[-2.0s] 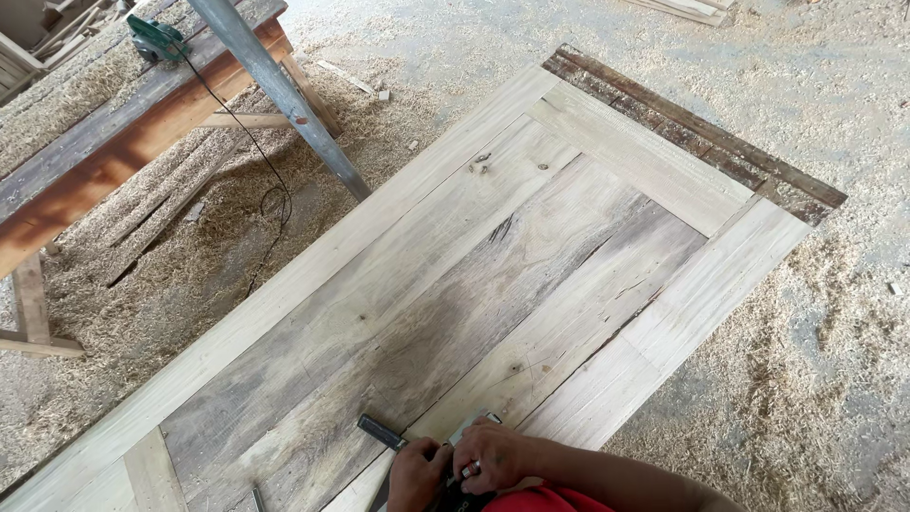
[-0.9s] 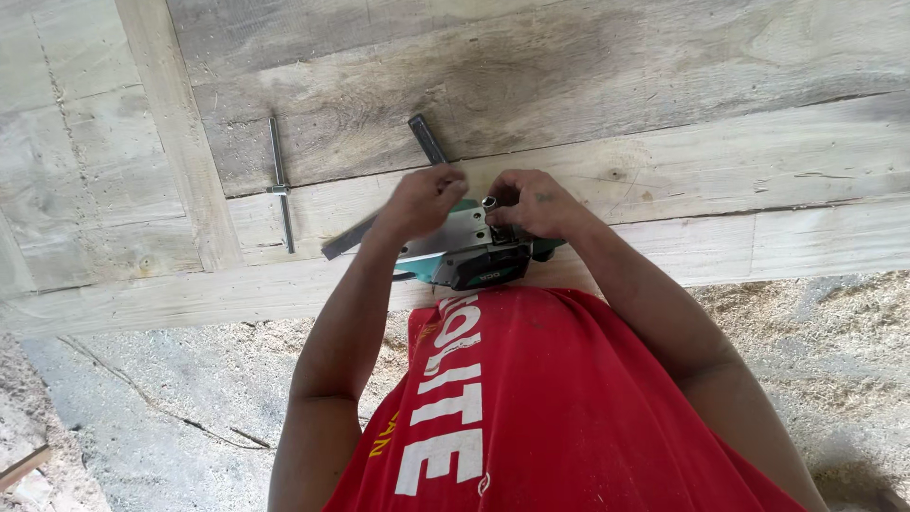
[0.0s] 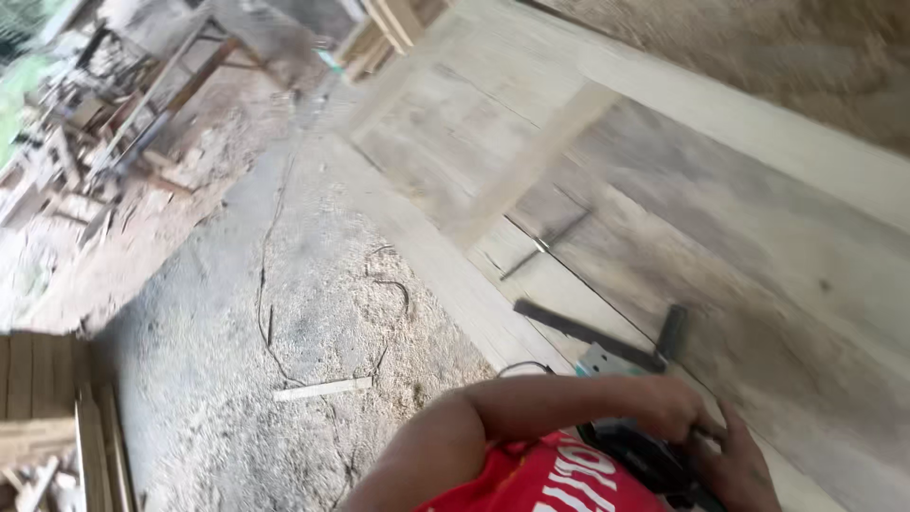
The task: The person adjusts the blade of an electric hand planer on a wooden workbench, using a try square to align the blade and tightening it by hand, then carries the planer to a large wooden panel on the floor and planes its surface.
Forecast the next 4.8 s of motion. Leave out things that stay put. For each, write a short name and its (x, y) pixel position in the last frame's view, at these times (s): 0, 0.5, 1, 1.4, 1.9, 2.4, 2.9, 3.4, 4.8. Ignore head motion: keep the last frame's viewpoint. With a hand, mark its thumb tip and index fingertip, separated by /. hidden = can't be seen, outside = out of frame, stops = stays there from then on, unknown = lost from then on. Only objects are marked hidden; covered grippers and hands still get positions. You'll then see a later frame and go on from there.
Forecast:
teal electric hand planer: (640, 434) (637, 417) (640, 429) (640, 436) (639, 430) (640, 435) (654, 451) (627, 422) (648, 425)
left hand: (700, 444)/(735, 446) (716, 441)/(712, 429) (722, 436)/(722, 422) (715, 441)/(721, 429) (703, 436)/(713, 428) (695, 443)/(735, 448) (686, 451)/(702, 456) (713, 460)/(718, 450) (645, 303)/(651, 296)
right hand: (678, 434)/(718, 383) (665, 414)/(687, 364) (675, 423)/(709, 384) (675, 426)/(713, 386) (670, 422)/(712, 379) (673, 423)/(714, 373) (678, 446)/(729, 406) (672, 420)/(703, 383) (676, 438)/(701, 404)

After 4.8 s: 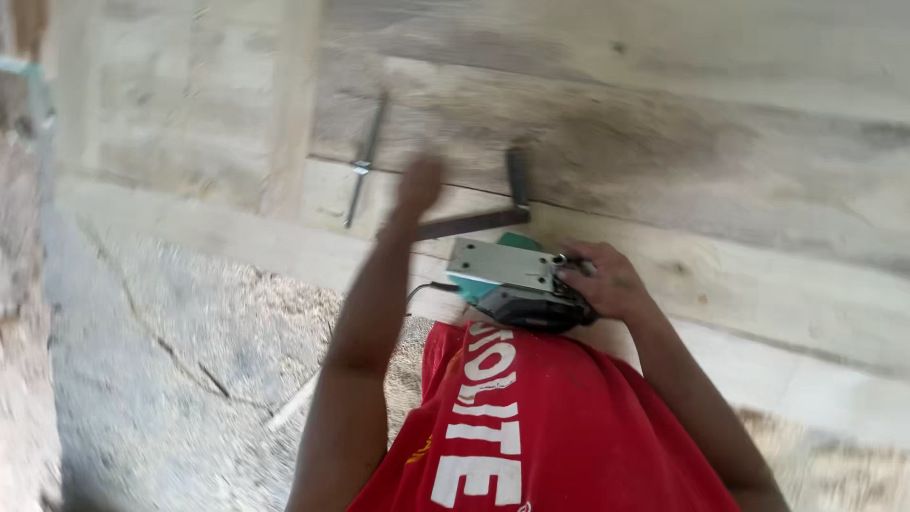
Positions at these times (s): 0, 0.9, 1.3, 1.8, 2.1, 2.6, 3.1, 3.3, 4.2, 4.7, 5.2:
teal electric hand planer: (518, 282) (564, 287) (567, 292) (603, 285) (574, 272) (568, 283) (552, 285) (550, 289) (574, 305) (559, 302) (557, 303)
silver T-handle socket wrench: (364, 162) (561, 244) (550, 253) (575, 227) (594, 268) (540, 240) (537, 249) (529, 255) (502, 290) (504, 247) (502, 275)
left hand: (462, 166)/(464, 154) (588, 245)/(567, 242) (584, 251)/(567, 248) (620, 226)/(609, 240) (632, 277)/(630, 267) (573, 249)/(562, 247) (560, 259)/(558, 253) (537, 259)/(537, 255) (541, 280)/(554, 292) (546, 268)/(534, 271) (518, 278)/(526, 285)
right hand: (551, 269)/(556, 225) (574, 272)/(598, 225) (576, 285)/(584, 269) (624, 260)/(610, 253) (660, 261)/(647, 259) (552, 324)/(568, 311) (541, 311)/(587, 312) (543, 306)/(589, 312) (551, 316)/(637, 323) (538, 316)/(620, 323) (532, 316)/(619, 321)

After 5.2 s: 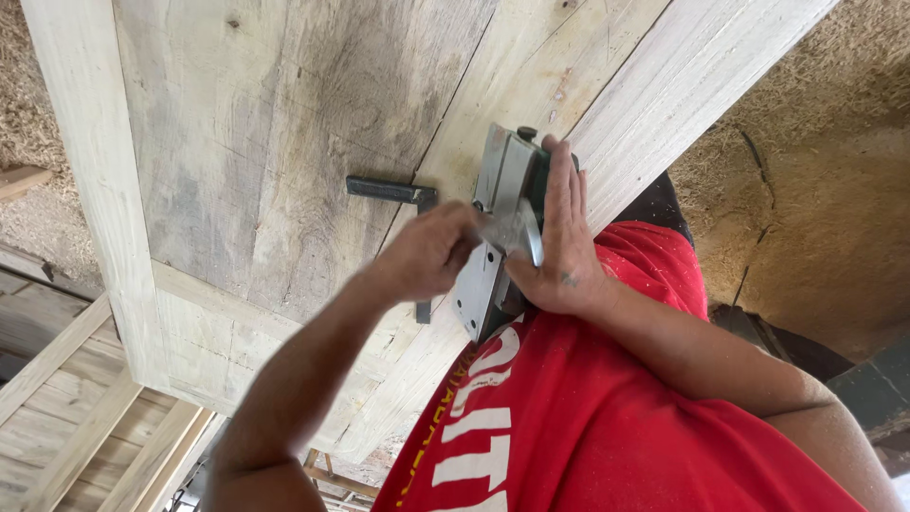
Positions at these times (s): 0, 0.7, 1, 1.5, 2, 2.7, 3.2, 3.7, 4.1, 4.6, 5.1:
teal electric hand planer: (505, 230) (499, 241) (500, 238) (498, 242) (501, 243) (496, 251) (499, 249) (502, 247) (509, 242) (504, 235) (500, 233)
silver T-handle socket wrench: (483, 223) (447, 229) (476, 236) (439, 225) (450, 213) (451, 241) (479, 267) (459, 248) (469, 224) (456, 219) (457, 213)
left hand: (474, 238)/(488, 227) (469, 217)/(472, 225) (474, 247)/(477, 229) (464, 214)/(465, 223) (475, 201)/(471, 221) (470, 239)/(472, 241) (469, 263)/(491, 242) (480, 233)/(481, 243) (493, 210)/(475, 232) (485, 217)/(473, 219) (481, 211)/(477, 214)

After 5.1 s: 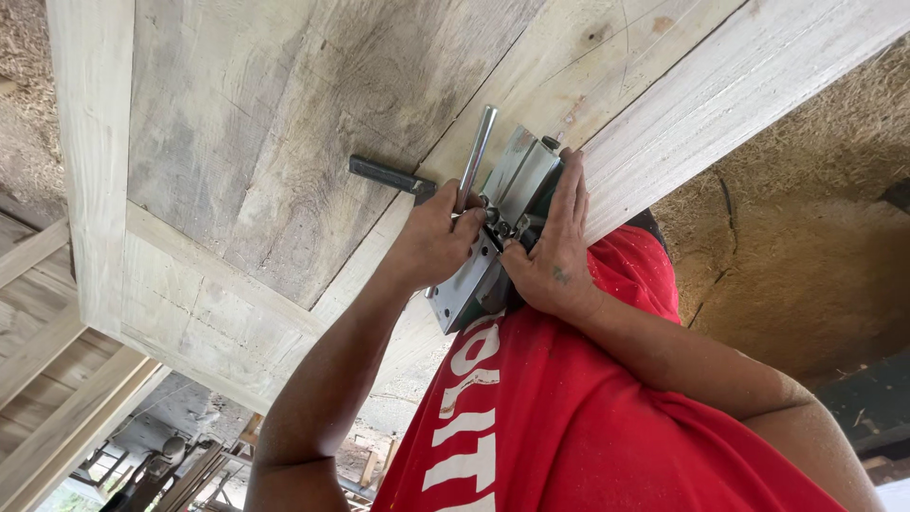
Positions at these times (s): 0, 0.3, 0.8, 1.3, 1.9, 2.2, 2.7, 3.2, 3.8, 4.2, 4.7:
teal electric hand planer: (498, 232) (502, 230) (503, 238) (497, 236) (497, 237) (491, 239) (496, 248) (503, 247) (689, 19) outside outside
silver T-handle socket wrench: (459, 206) (460, 206) (460, 211) (449, 197) (463, 187) (471, 183) (378, 243) (427, 300) (544, 125) (579, 141) (599, 65)
left hand: (483, 208)/(477, 210) (485, 202)/(477, 212) (483, 197)/(466, 207) (470, 183)/(453, 196) (483, 183)/(465, 193) (478, 193)/(463, 195) (406, 254)/(410, 228) (468, 320)/(437, 286) (572, 117)/(554, 119) (699, 61)/(602, 10) (676, 48)/(610, 26)
right hand: (515, 241)/(578, 160) (514, 244)/(574, 156) (514, 246)/(571, 161) (515, 243)/(570, 159) (516, 245)/(571, 155) (515, 243)/(560, 150) (537, 220)/(548, 172) (550, 192)/(522, 176) outside outside outside

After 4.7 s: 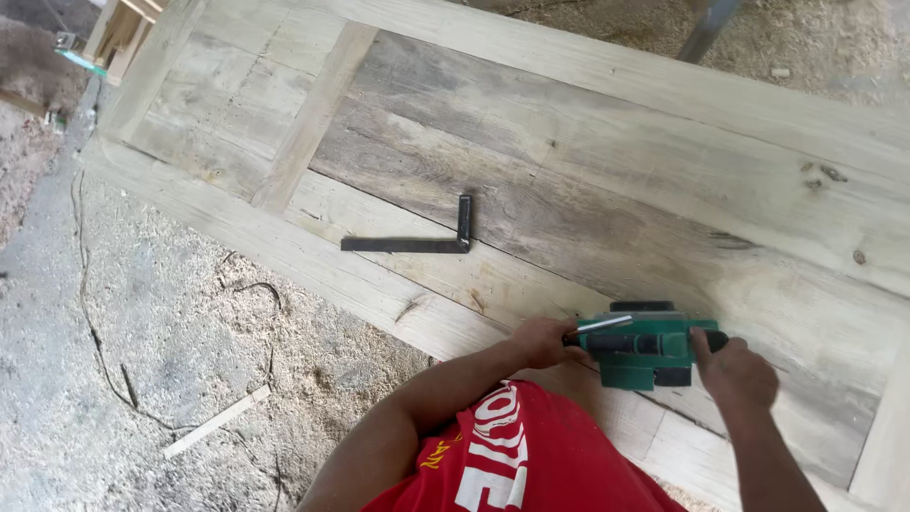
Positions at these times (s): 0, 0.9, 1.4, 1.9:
silver T-handle socket wrench: (576, 331) (466, 240) (504, 293) outside
black try square: (421, 246) (393, 242) (420, 204) (853, 384)
left hand: (597, 360)/(591, 331) (493, 247)/(460, 225) (527, 304)/(517, 279) outside
right hand: (687, 326)/(719, 347) (693, 357)/(692, 330) (704, 502)/(735, 480) outside

